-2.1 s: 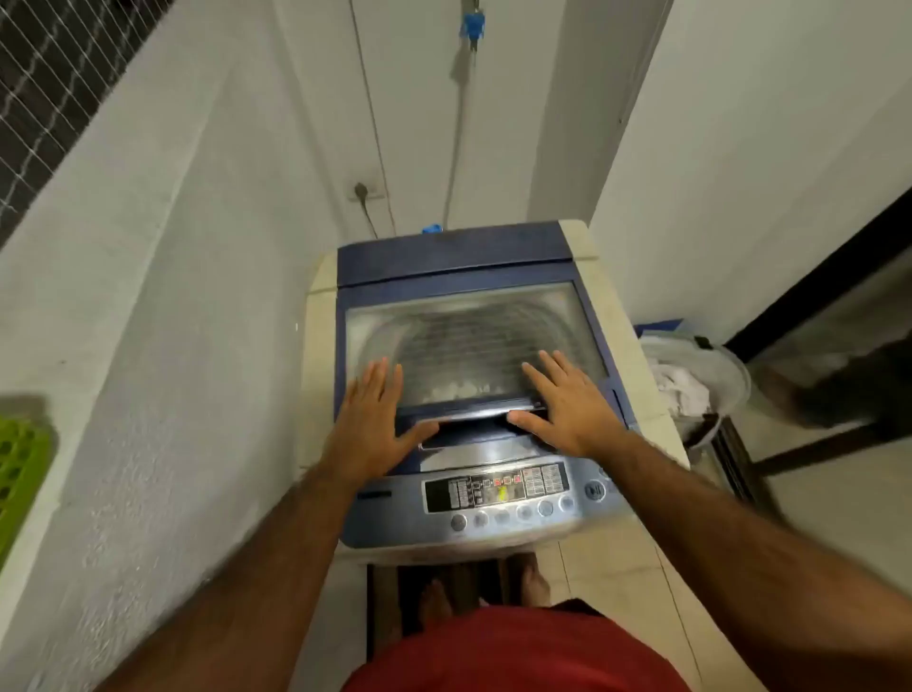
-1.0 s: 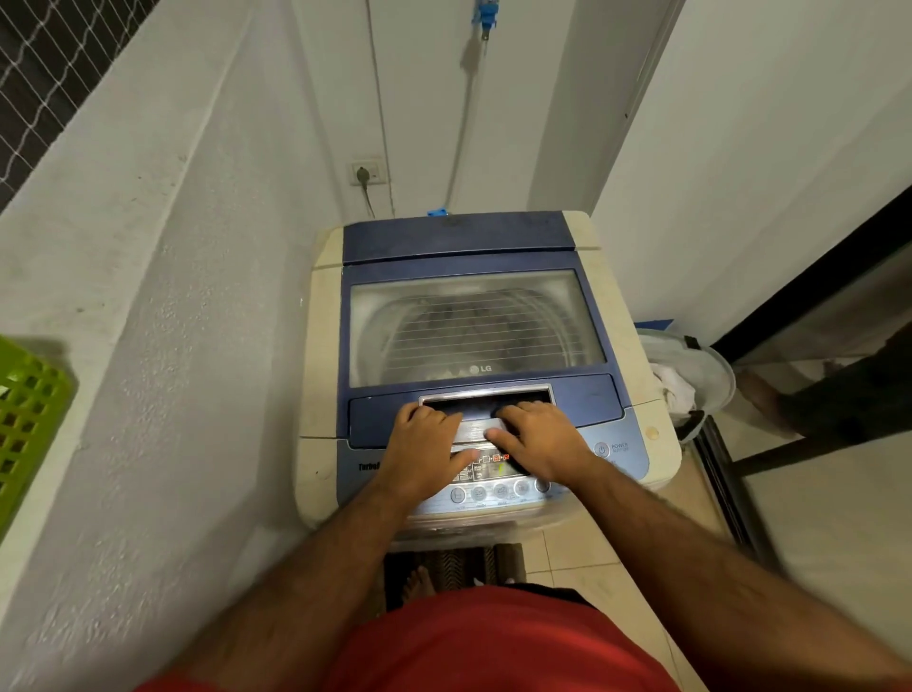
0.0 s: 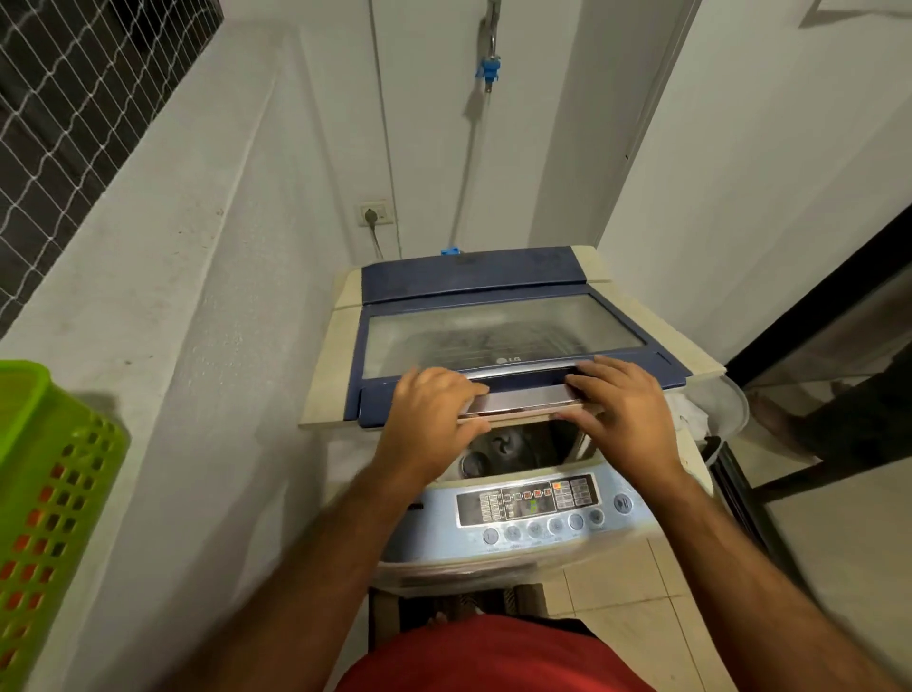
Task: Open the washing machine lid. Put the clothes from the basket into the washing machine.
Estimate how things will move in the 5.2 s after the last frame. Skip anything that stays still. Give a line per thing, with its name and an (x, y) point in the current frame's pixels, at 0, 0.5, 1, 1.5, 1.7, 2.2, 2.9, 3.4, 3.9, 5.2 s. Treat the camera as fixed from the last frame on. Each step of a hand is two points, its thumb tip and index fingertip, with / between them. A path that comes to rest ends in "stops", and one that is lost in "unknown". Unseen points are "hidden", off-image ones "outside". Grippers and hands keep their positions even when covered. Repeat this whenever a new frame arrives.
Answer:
washing machine lid: (492, 334) (505, 307) (494, 274) (476, 246) (471, 242) (463, 241) (463, 238) (470, 229) (471, 221) (471, 221)
left hand: (489, 415)/(483, 385) (458, 325)/(443, 298) (445, 202)/(433, 192) (458, 181)/(420, 115) (451, 181)/(416, 98) (449, 191)/(409, 85) (448, 214)/(401, 99) (467, 255)/(422, 158) (494, 403)/(456, 335) (860, 582)/(841, 535)
right hand: (558, 408)/(570, 380) (564, 310)/(577, 287) (558, 190)/(577, 190) (556, 133)/(551, 118) (543, 119)/(543, 104) (521, 119)/(531, 93) (525, 181)/(550, 97) (530, 203)/(557, 124) (537, 363)/(558, 320) (902, 631)/(907, 618)

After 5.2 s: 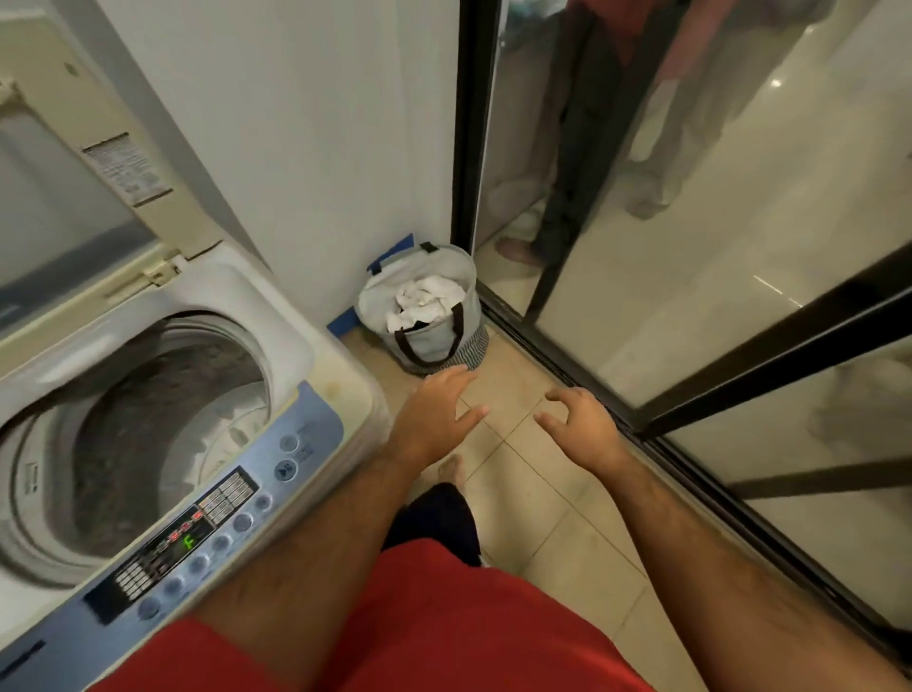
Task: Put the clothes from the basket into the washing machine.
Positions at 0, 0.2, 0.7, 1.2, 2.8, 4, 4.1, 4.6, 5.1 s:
white garment with dark print: (439, 295) (439, 295) (439, 295) (439, 295) (411, 186) (281, 211) (260, 203) (176, 313) (182, 400)
plain white garment: (410, 314) (410, 314) (410, 314) (410, 314) (376, 264) (421, 284) stops
left hand: (487, 404)/(474, 369) (487, 359)/(475, 332) (441, 275)/(428, 269) (421, 273)/(407, 272) (389, 134)/(398, 127) (233, 168)/(256, 170) (176, 166)/(231, 182) (141, 254)/(153, 263) (90, 419)/(113, 419)
right hand: (536, 414)/(547, 397) (529, 362)/(536, 348) (486, 271)/(491, 268) (438, 278)/(439, 273) (390, 104)/(387, 129) (260, 135)/(258, 139) (230, 126)/(228, 130) (145, 257)/(129, 257) (145, 368)/(148, 357)

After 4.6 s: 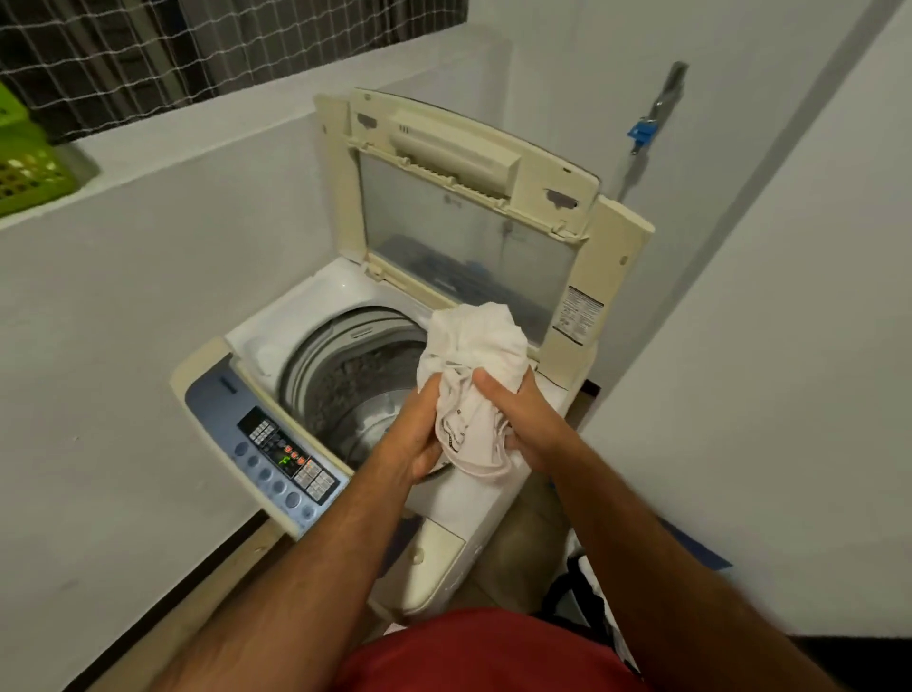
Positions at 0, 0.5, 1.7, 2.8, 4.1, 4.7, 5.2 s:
white garment with dark print: (473, 382) (421, 401) (407, 435) stops
plain white garment: (634, 611) (634, 611) (634, 611) (630, 599) (758, 552) (808, 503) (747, 455)
left hand: (470, 365)/(483, 367) (343, 377)/(349, 388) (671, 505)/(660, 496) (633, 592)/(620, 586) (777, 527)/(780, 555) (800, 459)/(800, 502) (744, 411)/(780, 449)
right hand: (466, 370)/(483, 349) (406, 386)/(432, 376) (707, 530)/(697, 538) (614, 619)/(642, 607) (839, 539)/(817, 558) (874, 496)/(887, 503) (854, 451)/(822, 461)

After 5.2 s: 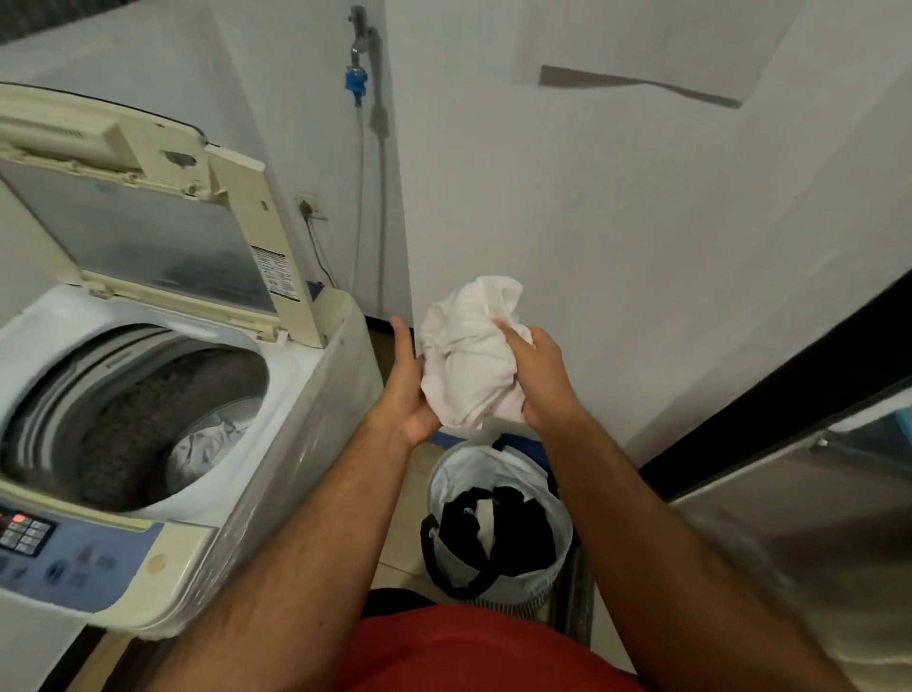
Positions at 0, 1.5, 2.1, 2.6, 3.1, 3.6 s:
plain white garment: (472, 354) (202, 421) (207, 439) stops
left hand: (401, 314)/(466, 339) outside/(36, 433) (24, 390)/(67, 404) (305, 367)/(322, 379) (472, 468)/(471, 485) (470, 490)/(471, 498)
right hand: (495, 320)/(491, 337) (143, 410)/(183, 414) (150, 359)/(181, 364) (341, 379)/(338, 387) (539, 499)/(534, 509) (509, 517)/(505, 522)

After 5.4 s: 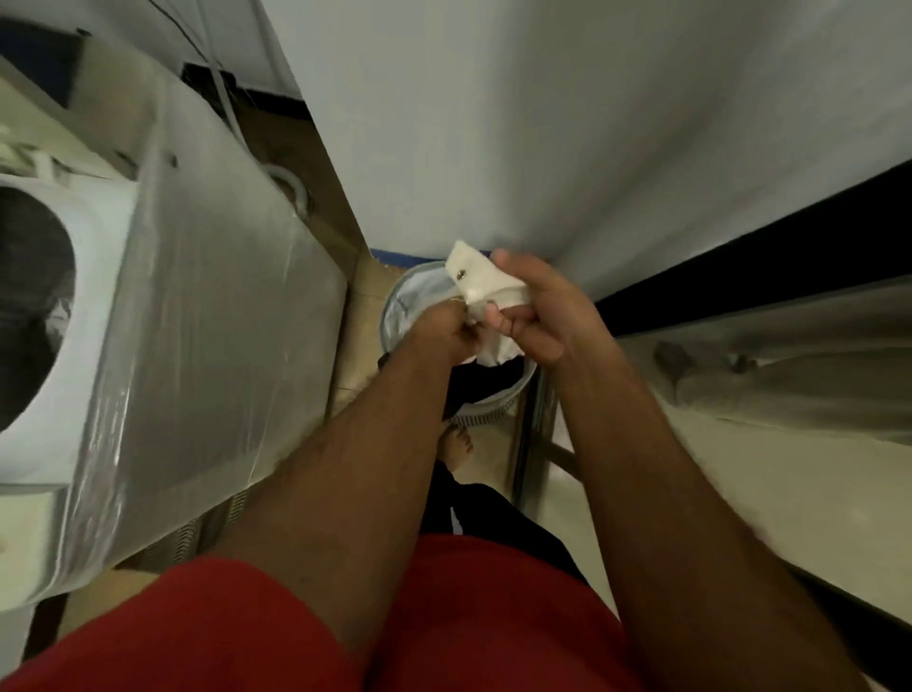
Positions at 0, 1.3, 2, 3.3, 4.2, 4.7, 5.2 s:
cream garment with metal button: (484, 297) (333, 203) (13, 241) (69, 347) (96, 320) (96, 320) hidden
left hand: (456, 309)/(468, 311) (178, 195)/(304, 208) outside outside outside (279, 305)/(314, 322) (420, 322)/(424, 341)
right hand: (490, 262)/(489, 265) (291, 150)/(266, 184) outside outside outside (387, 320)/(387, 328) (482, 352)/(483, 365)

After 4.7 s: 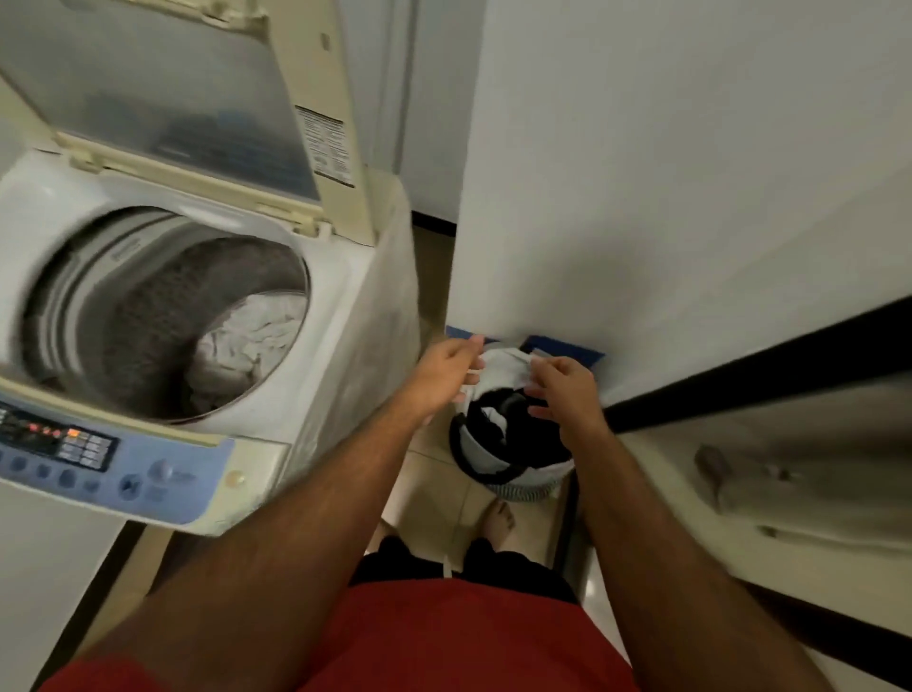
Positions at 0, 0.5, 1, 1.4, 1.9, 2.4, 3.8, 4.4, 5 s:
black garment: (524, 431) (524, 431) (524, 431) (531, 433) (564, 405) (597, 325) (662, 225) (680, 191) (699, 191)
left hand: (481, 334)/(490, 352) (533, 375)/(532, 392) (511, 399)/(512, 405) (510, 399)/(510, 404) (564, 371)/(560, 368) (645, 258)/(628, 283) (811, 101)/(828, 102) (676, 170)/(694, 235) (808, 106)/(817, 126)
right hand: (535, 360)/(531, 367) (571, 411)/(569, 424) (518, 434)/(540, 418) (532, 430)/(544, 432) (614, 356)/(609, 371) (723, 229)/(717, 265) (770, 149)/(801, 80) (864, 84)/(827, 70) (819, 166)/(823, 112)

